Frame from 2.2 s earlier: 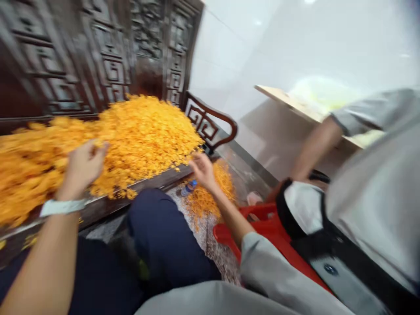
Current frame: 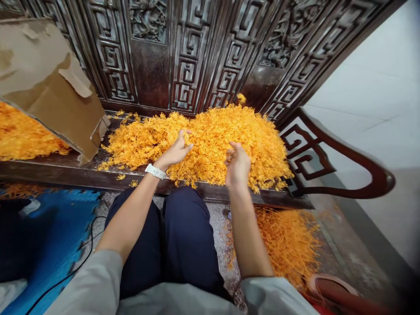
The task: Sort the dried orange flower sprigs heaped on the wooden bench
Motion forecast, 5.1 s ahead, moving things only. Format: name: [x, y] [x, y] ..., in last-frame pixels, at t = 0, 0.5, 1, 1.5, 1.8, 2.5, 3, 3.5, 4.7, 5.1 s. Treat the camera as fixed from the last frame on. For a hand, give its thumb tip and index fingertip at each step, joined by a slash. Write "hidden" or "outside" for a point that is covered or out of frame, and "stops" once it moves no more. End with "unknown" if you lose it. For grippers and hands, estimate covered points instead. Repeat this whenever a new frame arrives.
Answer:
orange flower sprig bunch: [186, 139] [199, 149] [184, 143] [175, 134] [197, 145] [192, 151] [189, 153] [171, 139] [177, 138] [174, 141]
left hand: [192, 145]/[192, 135] [196, 149]/[195, 151] [191, 134]/[187, 144] [176, 128]/[176, 135] [200, 140]/[195, 148] [197, 135]/[199, 142] [195, 139]/[194, 148] [173, 126]/[175, 134] [175, 125]/[176, 135] [168, 119]/[173, 133]
right hand: [236, 144]/[228, 148] [205, 148]/[207, 157] [234, 138]/[227, 139] [203, 207]/[198, 211] [205, 140]/[203, 144] [197, 154]/[197, 149] [194, 153]/[196, 164] [224, 164]/[220, 172] unknown

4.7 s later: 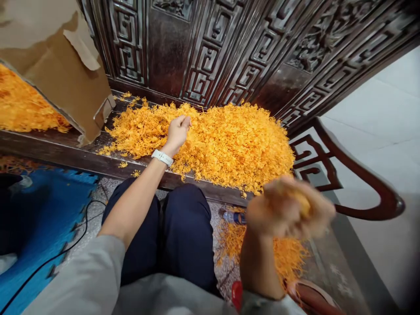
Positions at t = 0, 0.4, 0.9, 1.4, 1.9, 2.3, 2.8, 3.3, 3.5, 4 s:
orange flower sprig bunch: [186, 129] [183, 133] [204, 137] [205, 145] [182, 132] [198, 161] [202, 176] [200, 182] [199, 178] [168, 125]
left hand: [187, 115]/[186, 126] [181, 107]/[183, 123] [217, 134]/[209, 135] [215, 133]/[207, 141] [187, 116]/[186, 126] [205, 119]/[202, 134] [223, 137]/[210, 142] [233, 151]/[221, 156] [221, 144]/[211, 145] [178, 109]/[174, 118]

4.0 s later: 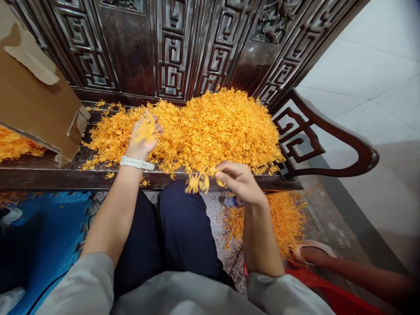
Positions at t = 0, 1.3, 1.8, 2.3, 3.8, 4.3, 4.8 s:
orange flower sprig bunch: [146, 129] [176, 174] [176, 159] [179, 158] [187, 155] [179, 156] [193, 161]
left hand: [152, 111]/[150, 121] [186, 138]/[181, 132] [195, 124]/[189, 130] [203, 141]/[197, 145] [209, 147]/[200, 146] [198, 133]/[193, 142] [217, 153]/[209, 160]
right hand: [213, 175]/[214, 180] [192, 174]/[195, 185] [225, 131]/[224, 126] unknown

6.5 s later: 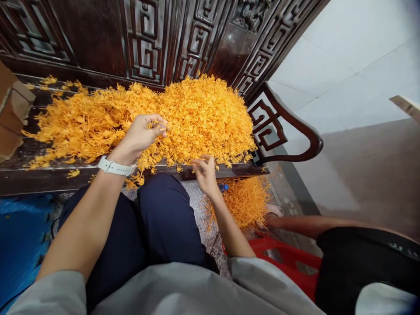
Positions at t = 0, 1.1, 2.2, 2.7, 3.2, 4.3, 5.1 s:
orange flower sprig bunch: [151, 144] [142, 144] [181, 142] [159, 131] [182, 126] [139, 137] [151, 143]
left hand: [170, 130]/[166, 130] [168, 115]/[159, 127] [190, 144]/[191, 133] [177, 120]/[171, 122] [188, 141]/[185, 130] [124, 90]/[136, 105] [144, 101]/[147, 114]
right hand: [196, 162]/[193, 160] [217, 94]/[231, 76] [184, 145]/[184, 137] [210, 109]/[211, 104] [192, 113]/[194, 115] [219, 126]/[222, 121] [212, 142]/[201, 150]

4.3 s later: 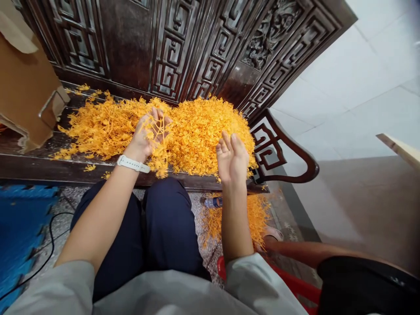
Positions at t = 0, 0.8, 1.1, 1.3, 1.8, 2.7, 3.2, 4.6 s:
orange flower sprig bunch: [158, 142] [167, 148] [182, 156] [181, 158] [170, 145] [172, 151] [183, 154] [151, 133]
left hand: [155, 104]/[161, 116] [169, 114]/[168, 124] [192, 130]/[191, 140] [185, 131]/[185, 139] [185, 128]/[178, 135] [188, 136]/[187, 143] [193, 131]/[192, 139] [146, 97]/[153, 115]
right hand: [228, 141]/[230, 137] [223, 152]/[213, 158] [186, 149]/[192, 143] [185, 159]/[185, 166] [221, 139]/[209, 139] [227, 148]/[226, 148] [183, 157]/[184, 162] [213, 161]/[200, 156]

